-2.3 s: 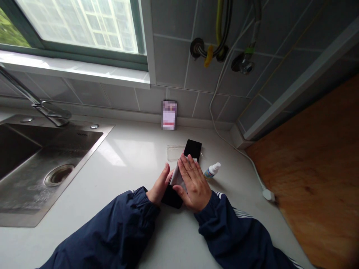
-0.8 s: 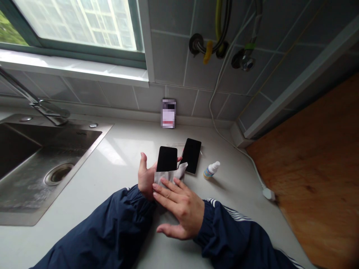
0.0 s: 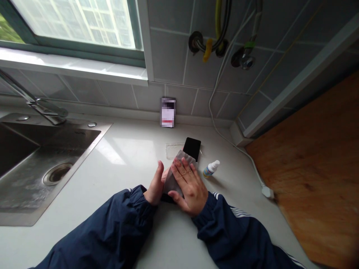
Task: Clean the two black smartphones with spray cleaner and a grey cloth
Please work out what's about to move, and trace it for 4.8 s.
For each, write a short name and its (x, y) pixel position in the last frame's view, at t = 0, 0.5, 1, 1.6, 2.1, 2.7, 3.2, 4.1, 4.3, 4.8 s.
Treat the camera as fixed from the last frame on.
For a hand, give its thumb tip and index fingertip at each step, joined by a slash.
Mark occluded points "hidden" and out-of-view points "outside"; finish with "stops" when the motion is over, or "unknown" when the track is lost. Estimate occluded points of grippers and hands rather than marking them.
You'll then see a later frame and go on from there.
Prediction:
black smartphone: (174, 183) (175, 184) (165, 165) (168, 165) (169, 167) (172, 171) (172, 172) (167, 164) (168, 164) (174, 163)
grey cloth: (177, 172) (179, 172) (175, 176) (171, 174) (172, 174) (175, 174) (178, 168) (168, 175) (168, 175) (171, 176)
left hand: (162, 159)/(184, 159) (165, 164)/(180, 158) (149, 151)/(169, 148) (153, 151)/(174, 151) (157, 152)/(174, 151) (161, 153)/(177, 152) (164, 155)/(179, 153) (146, 152)/(172, 150) (146, 152)/(173, 151) (149, 154)/(171, 152)
right hand: (169, 193)/(172, 166) (179, 181)/(185, 158) (166, 199)/(166, 172) (164, 205)/(161, 181) (165, 196)/(165, 172) (170, 189)/(168, 168) (174, 180)/(174, 161) (158, 215)/(155, 189) (158, 213)/(153, 189) (161, 204)/(160, 177)

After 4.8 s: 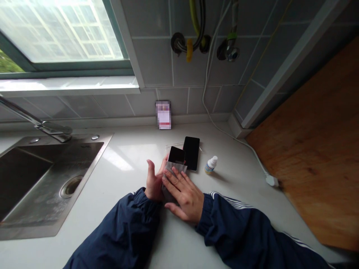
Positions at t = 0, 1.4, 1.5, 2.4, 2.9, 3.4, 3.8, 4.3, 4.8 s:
black smartphone: (174, 164) (172, 164) (172, 163) (171, 166) (171, 165) (170, 163) (176, 164) (178, 179) (178, 180)
grey cloth: (173, 177) (173, 175) (172, 174) (176, 174) (176, 174) (171, 177) (174, 179) (181, 169) (182, 169)
left hand: (148, 159)/(171, 153) (151, 156)/(175, 154) (151, 156)/(175, 154) (151, 157)/(173, 152) (148, 158)/(170, 152) (148, 158)/(169, 152) (151, 158)/(175, 156) (166, 163)/(183, 159) (169, 166)/(182, 160)
right hand: (167, 204)/(162, 179) (165, 214)/(160, 184) (165, 210)/(160, 183) (169, 196)/(168, 172) (167, 200)/(166, 176) (162, 211)/(161, 182) (163, 210)/(162, 180) (175, 183)/(183, 158) (176, 180)/(186, 157)

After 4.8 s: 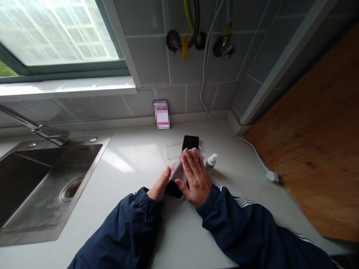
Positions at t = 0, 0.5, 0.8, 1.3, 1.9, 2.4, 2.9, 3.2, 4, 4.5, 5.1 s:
black smartphone: (178, 179) (180, 167) (177, 165) (173, 164) (177, 169) (178, 172) (175, 168) (174, 166) (174, 162) (175, 167) (176, 169)
grey cloth: (181, 168) (176, 179) (176, 177) (175, 176) (177, 173) (182, 169) (178, 171) (177, 172) (175, 172) (177, 172) (179, 169)
left hand: (168, 166)/(181, 158) (158, 159)/(179, 162) (152, 158)/(174, 157) (152, 158)/(170, 155) (156, 158)/(174, 156) (167, 161)/(183, 158) (158, 156)/(175, 154) (155, 156)/(173, 155) (154, 156)/(174, 154) (158, 157)/(178, 155) (158, 158)/(178, 156)
right hand: (177, 179)/(185, 155) (166, 206)/(164, 175) (164, 215)/(161, 180) (164, 223)/(160, 185) (169, 195)/(172, 167) (177, 180)/(187, 156) (170, 193)/(175, 164) (166, 204)/(168, 173) (166, 214)/(162, 183) (171, 195)/(169, 168) (172, 191)/(172, 164)

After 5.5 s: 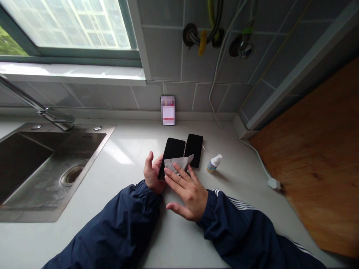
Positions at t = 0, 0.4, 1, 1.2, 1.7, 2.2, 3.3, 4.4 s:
black smartphone: (172, 158) (171, 158) (172, 158) (172, 158) (174, 159) (176, 160) (170, 159) (177, 168)
grey cloth: (176, 166) (177, 167) (175, 167) (176, 166) (177, 168) (176, 172) (175, 169) (185, 163)
left hand: (153, 151)/(173, 149) (154, 151)/(173, 148) (155, 151)/(173, 147) (154, 151)/(173, 147) (152, 151)/(177, 148) (152, 151)/(178, 149) (155, 151)/(174, 146) (165, 154)/(183, 154)
right hand: (166, 207)/(164, 177) (165, 210)/(164, 179) (166, 209)/(164, 180) (166, 208)/(164, 180) (165, 209)/(162, 178) (163, 215)/(159, 183) (169, 204)/(163, 178) (177, 181)/(182, 157)

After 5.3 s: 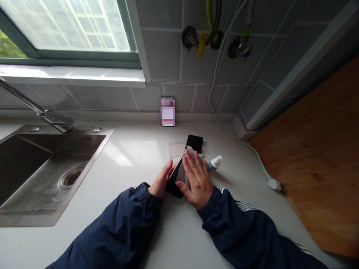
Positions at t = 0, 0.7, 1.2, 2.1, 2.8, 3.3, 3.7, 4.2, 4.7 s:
black smartphone: (179, 177) (175, 163) (173, 160) (179, 175) (178, 175) (174, 162) (180, 170) (179, 175) (176, 171)
grey cloth: (187, 167) (177, 174) (175, 174) (183, 165) (185, 168) (177, 168) (183, 167) (186, 164) (181, 164)
left hand: (174, 158)/(190, 157) (153, 151)/(178, 151) (150, 151)/(177, 149) (168, 162)/(189, 159) (168, 162)/(186, 158) (149, 152)/(177, 150) (160, 154)/(185, 155) (167, 158)/(189, 159) (161, 152)/(184, 153)
right hand: (178, 181)/(185, 157) (162, 221)/(160, 184) (162, 218)/(159, 185) (177, 185)/(185, 159) (179, 182)/(186, 157) (166, 206)/(164, 177) (174, 188)/(175, 164) (179, 183)/(185, 157) (180, 184)/(179, 162)

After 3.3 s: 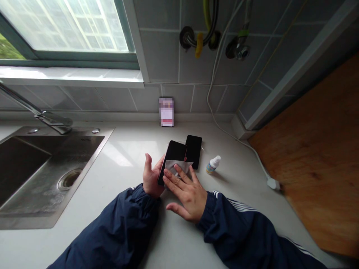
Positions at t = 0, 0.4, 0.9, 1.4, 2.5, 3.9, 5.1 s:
black smartphone: (173, 163) (179, 170) (178, 176) (174, 172) (174, 166) (175, 174) (175, 165)
grey cloth: (176, 169) (182, 168) (185, 165) (179, 165) (172, 172) (178, 164) (171, 174)
left hand: (148, 153)/(175, 150) (159, 155)/(184, 155) (165, 159)/(188, 159) (159, 153)/(182, 154) (152, 151)/(178, 150) (160, 153)/(185, 157) (153, 154)/(180, 156)
right hand: (165, 206)/(163, 177) (173, 189)/(174, 164) (177, 183)/(183, 158) (178, 185)/(177, 162) (168, 206)/(165, 176) (177, 181)/(178, 158) (161, 217)/(160, 180)

